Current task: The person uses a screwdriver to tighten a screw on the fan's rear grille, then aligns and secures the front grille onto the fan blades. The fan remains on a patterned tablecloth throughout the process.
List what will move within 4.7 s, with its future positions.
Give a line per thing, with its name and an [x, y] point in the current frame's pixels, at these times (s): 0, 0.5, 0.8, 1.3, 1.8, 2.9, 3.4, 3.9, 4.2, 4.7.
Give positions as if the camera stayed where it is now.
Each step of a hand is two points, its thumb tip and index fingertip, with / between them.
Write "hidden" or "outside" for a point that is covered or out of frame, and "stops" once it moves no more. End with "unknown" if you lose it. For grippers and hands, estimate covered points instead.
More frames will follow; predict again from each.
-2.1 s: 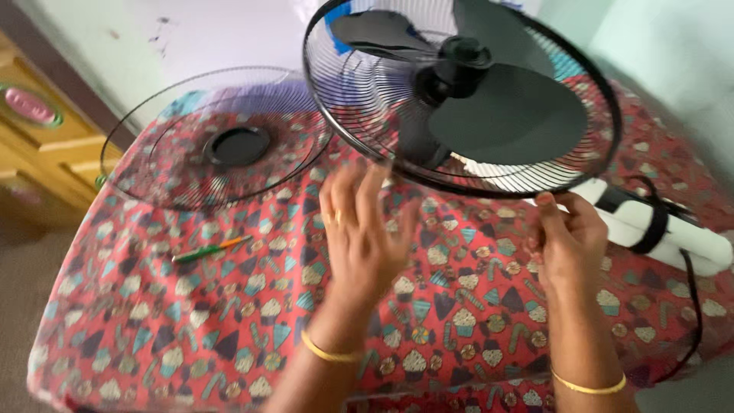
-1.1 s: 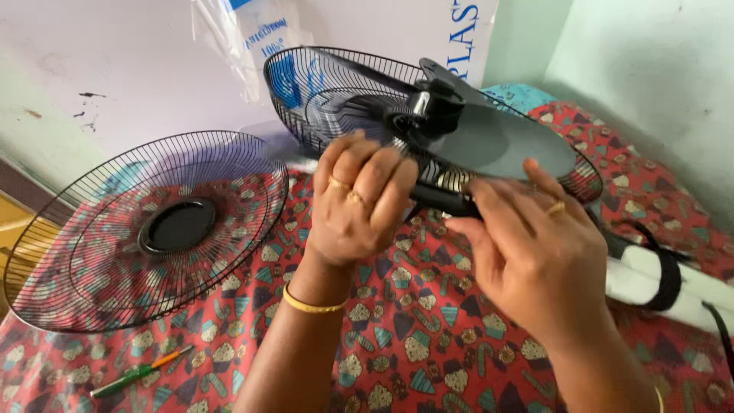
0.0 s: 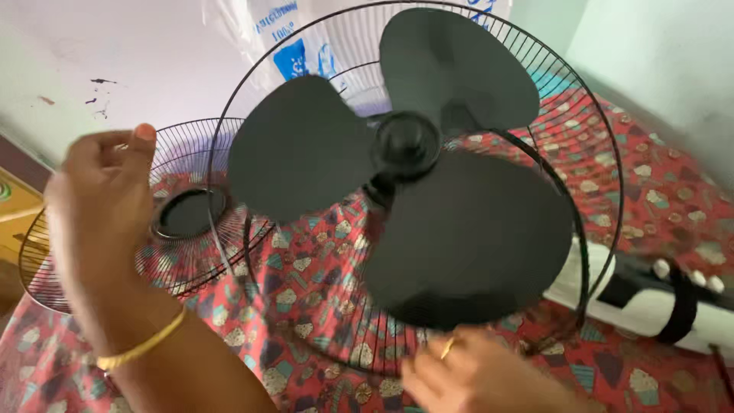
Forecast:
fan with black blades and white base: [406, 151] [396, 203] [397, 214] [394, 210] [394, 210] [394, 210] [394, 210] [395, 211] [394, 211] [387, 211]
black plastic grille rim ring: [415, 252] [403, 234] [389, 219] [365, 215] [375, 216] [379, 216] [420, 218] [417, 221] [416, 217] [412, 214]
left hand: [151, 136]/[130, 148] [192, 156]/[232, 181] [178, 143]/[198, 156] [153, 135]/[169, 137] [161, 136]/[175, 138] [179, 142]/[192, 145] [218, 150]/[203, 147] [204, 152]/[198, 147] [208, 142]/[197, 140] [198, 139]/[190, 139]
right hand: [429, 394]/[418, 370] outside/[422, 396] [416, 411]/[420, 393] [696, 172]/[687, 171] [617, 139]/[600, 149] [635, 118]/[592, 145] [664, 74]/[610, 120] [580, 79]/[613, 131] [573, 74]/[606, 124] [567, 75]/[596, 107]

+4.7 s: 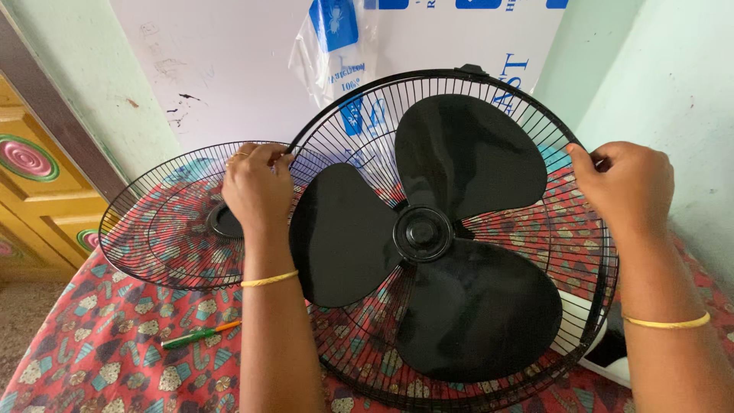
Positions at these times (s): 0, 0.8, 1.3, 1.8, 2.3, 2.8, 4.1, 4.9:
fan with black blades and white base: [422, 234] [437, 237] [441, 237] [440, 243] [440, 243] [432, 238] stops
left hand: [288, 156]/[281, 155] [292, 179]/[281, 179] [301, 154]/[291, 163] [372, 105]/[374, 83] [394, 84]/[400, 86] [402, 82]/[404, 86] [393, 83]/[404, 80] [364, 98]/[355, 107]
right hand: [572, 150]/[592, 177] [552, 122]/[572, 141] [547, 112]/[562, 132] [550, 111]/[555, 118] [547, 105]/[556, 124] [552, 106]/[555, 134] [560, 127]/[549, 130] [565, 139]/[551, 128]

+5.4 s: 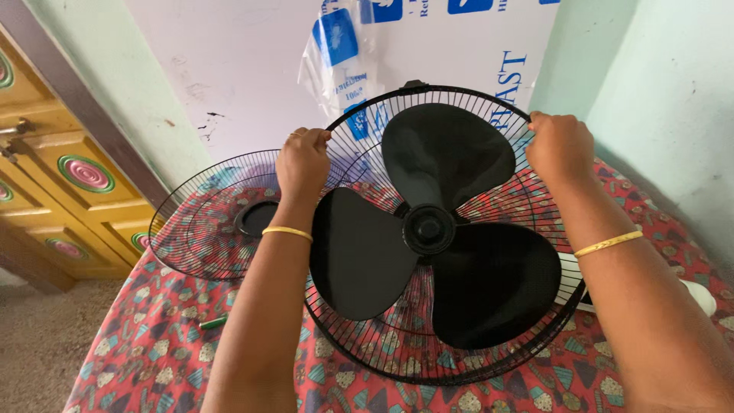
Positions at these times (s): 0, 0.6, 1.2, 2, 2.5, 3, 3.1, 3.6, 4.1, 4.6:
black plastic grille rim ring: [440, 235] [439, 233] [418, 248] [435, 237] [438, 235] [437, 235] [439, 238] [436, 235] [433, 235] [444, 237]
left hand: [324, 132]/[325, 136] [312, 144]/[312, 145] [298, 164]/[294, 167] [297, 171]/[296, 175] [332, 138]/[320, 134] [409, 85]/[401, 91] [409, 86]/[403, 90] [410, 87]/[405, 88] [408, 86]/[406, 88] [369, 98]/[367, 99]
right hand: [540, 140]/[531, 123] [546, 144]/[537, 119] [548, 136]/[540, 134] [550, 98]/[531, 139] [525, 107]/[540, 130] [532, 114]/[540, 135] [537, 108]/[545, 127] [541, 118]/[537, 121] [542, 120]/[537, 119] [548, 130]/[539, 136]

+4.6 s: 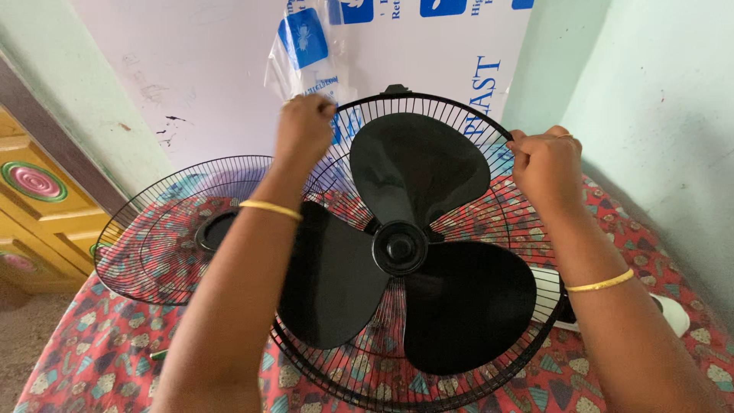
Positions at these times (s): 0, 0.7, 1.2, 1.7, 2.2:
left hand: [331, 105]/[330, 107] [284, 146]/[283, 143] [301, 132]/[300, 144] [382, 89]/[375, 96] [384, 92]/[381, 94]
right hand: [518, 139]/[509, 144] [513, 143]/[512, 141] [515, 139]/[545, 131] [511, 166]/[530, 154] [529, 173]/[541, 169]

